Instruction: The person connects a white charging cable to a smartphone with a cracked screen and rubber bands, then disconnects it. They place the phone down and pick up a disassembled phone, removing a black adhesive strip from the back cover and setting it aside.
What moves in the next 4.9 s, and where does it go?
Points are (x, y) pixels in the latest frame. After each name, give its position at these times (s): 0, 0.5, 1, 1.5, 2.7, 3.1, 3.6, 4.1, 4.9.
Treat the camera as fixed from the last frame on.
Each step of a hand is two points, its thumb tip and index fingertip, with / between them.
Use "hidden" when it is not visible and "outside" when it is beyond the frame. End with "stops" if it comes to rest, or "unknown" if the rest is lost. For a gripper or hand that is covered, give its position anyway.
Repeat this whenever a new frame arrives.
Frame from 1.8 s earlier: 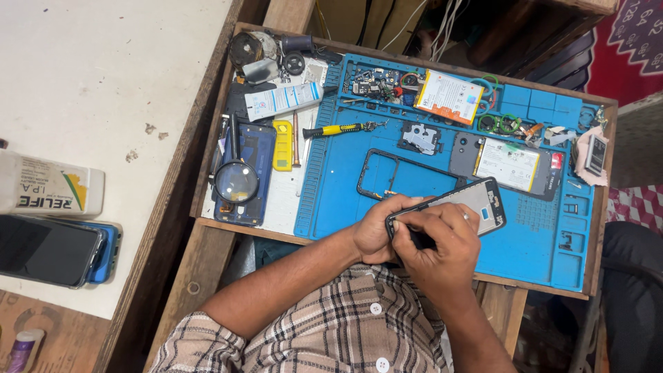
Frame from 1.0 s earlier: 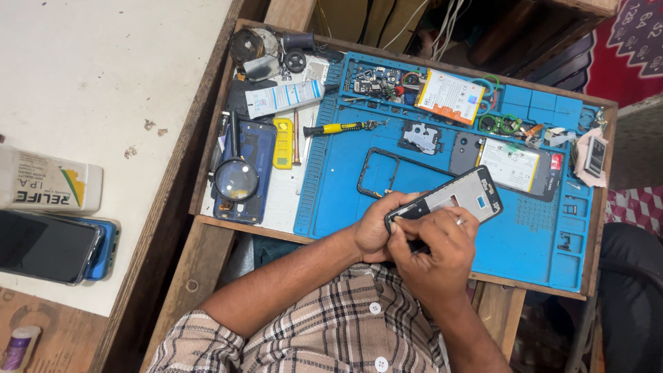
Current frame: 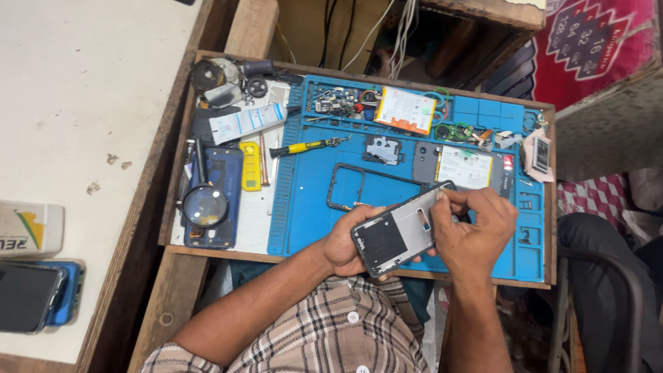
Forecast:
black and silver phone chassis: (406, 229) (409, 232) (402, 233) (410, 220) (395, 227) (396, 229) (395, 230) (394, 229) (388, 229)
left hand: (378, 202)/(424, 214) (382, 207)/(427, 214) (379, 206)/(425, 213) (376, 206)/(409, 216) (358, 183)/(420, 199) (362, 183)/(420, 202) (361, 184)/(421, 204) (360, 184)/(411, 196) (348, 187)/(409, 189)
right hand: (439, 196)/(448, 198) (451, 194)/(458, 198) (448, 194)/(453, 196) (380, 239)/(386, 232) (386, 196)/(391, 189) (378, 198)/(383, 191) (377, 199)/(380, 194) (376, 191)/(382, 190) (401, 180)/(408, 181)

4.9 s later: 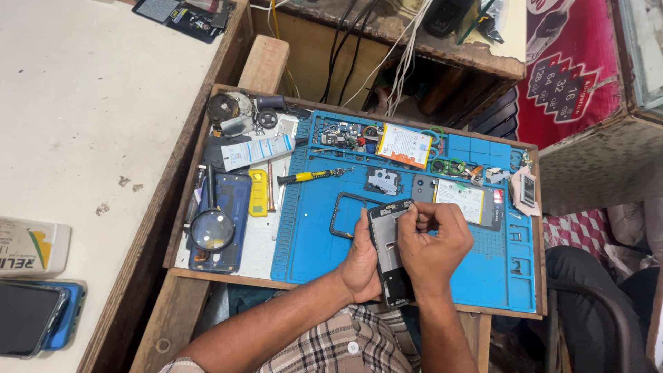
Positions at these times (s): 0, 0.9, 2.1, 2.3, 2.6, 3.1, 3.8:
left hand: (359, 211)/(416, 215) (364, 209)/(419, 222) (369, 209)/(422, 228) (371, 209)/(425, 227) (369, 206)/(424, 224) stops
right hand: (411, 206)/(417, 207) (387, 214)/(393, 213) (382, 220)/(386, 217) (384, 216)/(389, 214) (391, 212)/(397, 211) (395, 215)/(400, 211) (390, 219)/(393, 215)

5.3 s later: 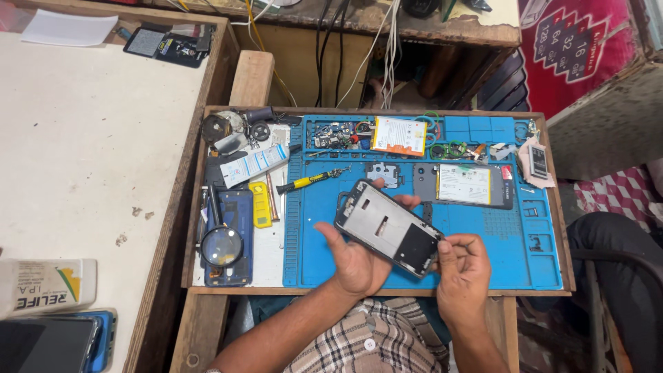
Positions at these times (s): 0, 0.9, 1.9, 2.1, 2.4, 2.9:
black and silver phone chassis: (388, 229) (414, 283) (411, 269) (416, 267) (412, 255) (408, 248)
small thin metal blade: hidden hidden (468, 219) (475, 217) (481, 215) (480, 214)
left hand: (312, 225)/(381, 182) (408, 246)/(439, 250) (400, 231)/(435, 227) (401, 236)/(436, 223) (390, 230)/(422, 206) (385, 227)/(417, 200)
right hand: (445, 242)/(446, 242) (463, 247)/(463, 244) (469, 226)/(472, 222) (475, 223)/(478, 220) (482, 222)/(483, 220) (481, 219)/(482, 217)

